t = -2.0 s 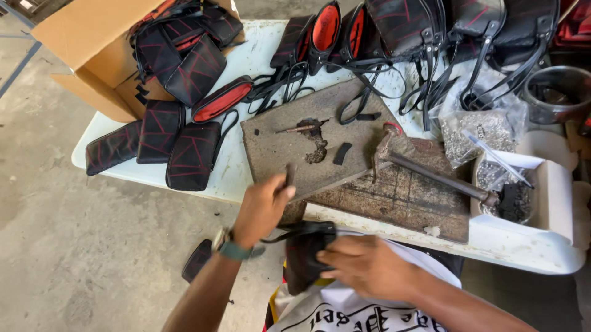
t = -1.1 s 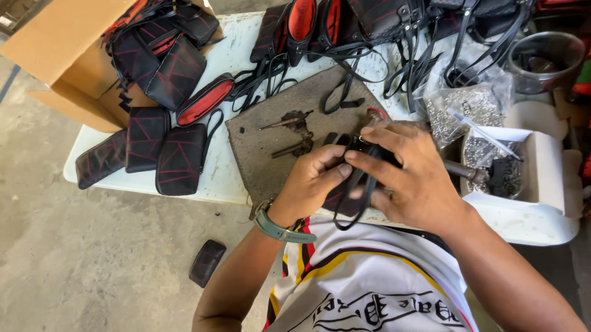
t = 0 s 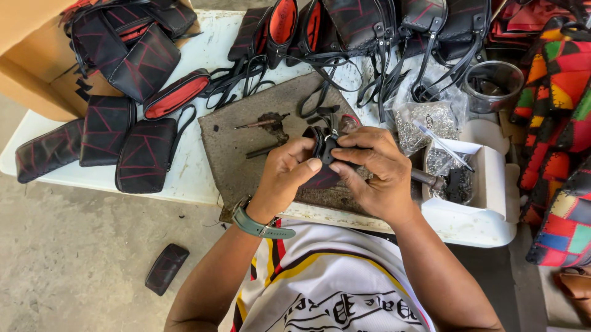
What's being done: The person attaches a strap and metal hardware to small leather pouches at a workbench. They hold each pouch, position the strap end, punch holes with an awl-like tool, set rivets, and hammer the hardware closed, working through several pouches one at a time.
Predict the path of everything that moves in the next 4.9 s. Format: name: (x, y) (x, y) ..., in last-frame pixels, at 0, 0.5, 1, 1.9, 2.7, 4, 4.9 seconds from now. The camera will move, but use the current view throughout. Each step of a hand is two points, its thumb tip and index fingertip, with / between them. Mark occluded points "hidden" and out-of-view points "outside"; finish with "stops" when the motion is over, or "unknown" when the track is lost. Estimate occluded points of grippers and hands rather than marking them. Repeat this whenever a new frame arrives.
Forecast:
black leather pouch with red stitching and strap: (325, 164) (329, 163) (332, 162) (373, 186) (366, 189) (368, 176) (381, 167)
left hand: (318, 163)/(323, 151) (322, 159)/(324, 158) (337, 157)/(337, 161) (377, 172)/(371, 174) (372, 197)/(360, 182) (358, 177)/(359, 174) (375, 168)/(374, 162)
right hand: (333, 167)/(336, 154) (343, 161)/(348, 150) (345, 167)/(349, 160) (384, 181)/(397, 169) (384, 173)/(387, 164) (377, 168)/(381, 157) (392, 154)/(396, 148)

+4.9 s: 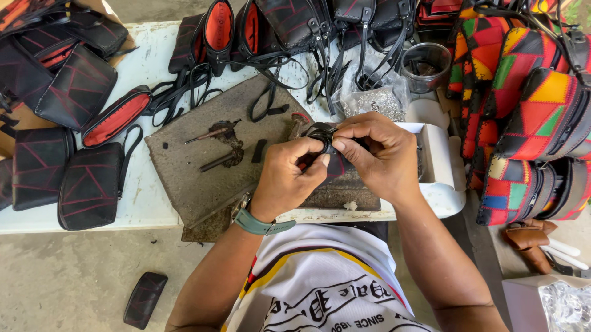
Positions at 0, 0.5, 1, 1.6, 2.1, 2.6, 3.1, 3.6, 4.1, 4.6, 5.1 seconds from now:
black leather pouch with red stitching and strap: (331, 159) (329, 163) (327, 165) (326, 165) (322, 165) (323, 168) (329, 166) (337, 183) (348, 185) (334, 183) (325, 182)
left hand: (325, 160)/(323, 154) (320, 157)/(320, 152) (318, 160)/(319, 157) (317, 156)/(315, 155) (314, 153)/(313, 151) (317, 162)/(315, 158) (321, 135)/(318, 141) (331, 155)/(331, 156) (332, 162)/(331, 166) (316, 164)/(315, 166) (306, 161)/(304, 165)
right hand: (338, 144)/(341, 138) (337, 152)/(339, 141) (336, 157)/(338, 145) (330, 155)/(331, 144) (323, 153)/(327, 141) (326, 160)/(334, 147) (330, 134)/(335, 118) (348, 139)/(347, 131) (372, 130)/(371, 122) (411, 161)/(409, 162) (404, 163)/(410, 161)

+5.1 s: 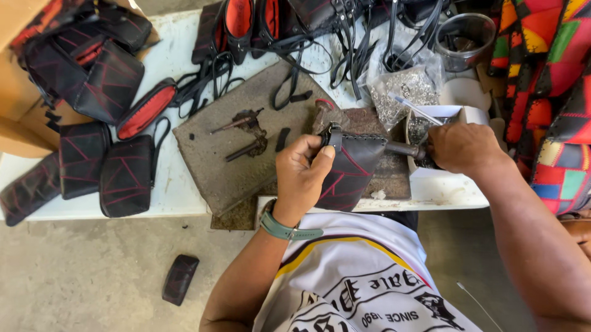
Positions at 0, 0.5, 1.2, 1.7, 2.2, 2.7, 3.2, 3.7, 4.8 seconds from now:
black leather pouch with red stitching and strap: (351, 170) (350, 167) (363, 145) (359, 139) (358, 142) (372, 165) (356, 218) (292, 277) (273, 249)
thick metal rivet setter rod: (242, 151) (242, 151) (242, 151) (242, 151) (242, 151) (242, 151) (242, 151) (242, 151) (258, 134)
thin pointed hole punch: (235, 124) (235, 124) (235, 124) (235, 124) (235, 124) (235, 124) (235, 124) (235, 124) (246, 118)
left hand: (330, 149)/(329, 152) (330, 147)/(328, 151) (344, 156)/(338, 157) (361, 163)/(355, 156) (361, 169)/(356, 162) (388, 190)/(387, 184) (354, 214)/(352, 210) (310, 228)/(309, 228) (261, 156)/(258, 155)
right hand: (434, 148)/(441, 145) (443, 134)/(450, 135) (375, 166)/(375, 159) (372, 161)/(377, 153) (371, 165)/(378, 156) (397, 174)/(404, 151) (374, 225)/(390, 179) (331, 305)/(314, 254) (302, 264)/(287, 241)

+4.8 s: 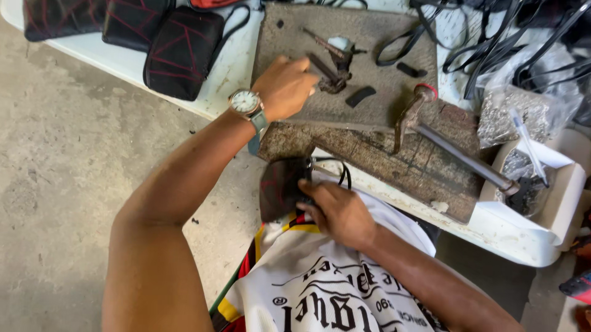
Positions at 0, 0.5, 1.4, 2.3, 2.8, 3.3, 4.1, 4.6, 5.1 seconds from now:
black leather pouch with red stitching and strap: (284, 187) (285, 185) (281, 187) (290, 184) (293, 174) (296, 170) (295, 176) (288, 183) (403, 170)
thick metal rivet setter rod: (322, 67) (307, 93) (275, 149) (283, 155) (295, 146) (303, 140) (286, 154) (271, 134) hidden
metal-handled claw hammer: (452, 150) (452, 150) (452, 150) (452, 150) (447, 107) (457, 120) (483, 154) stops
thin pointed hole punch: (323, 42) (327, 41) (336, 36) stops
left hand: (310, 92)/(307, 90) (323, 58)/(335, 49) (281, 153)/(279, 144) (293, 165)/(292, 154) (298, 154)/(297, 144) (303, 151)/(303, 139) (289, 164)/(284, 153) (278, 139)/(274, 131) (310, 71)/(306, 71)
right hand: (304, 214)/(302, 187) (302, 210)/(302, 183) (299, 202)/(299, 183) (311, 198)/(313, 173) (450, 119)/(463, 115) unknown

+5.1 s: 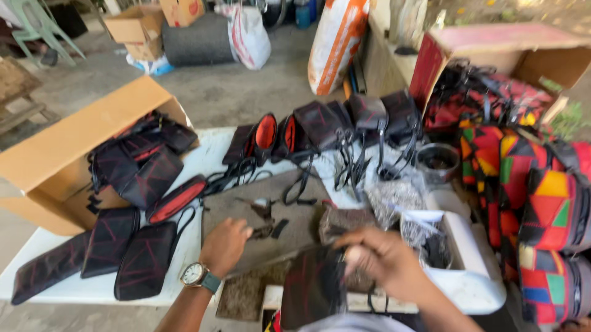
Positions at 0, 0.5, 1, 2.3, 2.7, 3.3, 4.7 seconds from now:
black leather pouch with red stitching and strap: (314, 286) (302, 228) (295, 240) (293, 152) stops
black leather pouch with red lining: (175, 199) (175, 199) (175, 199) (203, 191) (245, 198) (334, 210) (335, 226)
left hand: (251, 231)/(250, 232) (264, 232)/(261, 211) (280, 242)/(279, 223) (201, 185)/(196, 184) unknown
right hand: (347, 253)/(339, 248) (366, 230)/(354, 215) (334, 278)/(345, 271) (404, 186)/(403, 175) (383, 213)/(383, 189) (348, 215)/(347, 207) (441, 251)/(446, 238)

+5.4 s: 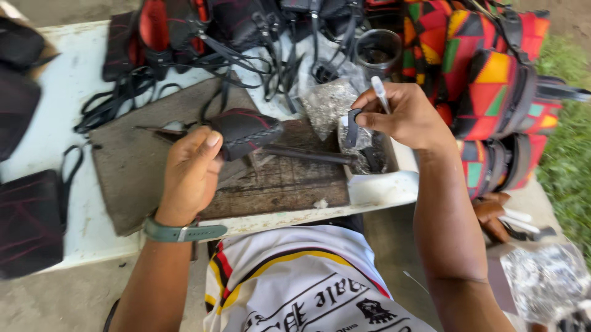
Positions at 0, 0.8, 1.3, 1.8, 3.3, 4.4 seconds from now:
clear ballpoint pen: (381, 96) (249, 108) (253, 105) (249, 108) (328, 182) (363, 178)
small black leather tab: (352, 127) (250, 137) (253, 139) (252, 143) (262, 145) (275, 145)
left hand: (215, 137)/(219, 144) (212, 116)/(226, 139) (230, 129)/(226, 150) (248, 140)/(242, 147) (264, 151)/(257, 158) (276, 151)/(265, 160)
right hand: (356, 121)/(355, 109) (255, 124)/(251, 113) (257, 128)/(256, 116) (254, 132)/(252, 119) (280, 154)/(283, 153) (304, 158)/(320, 154)

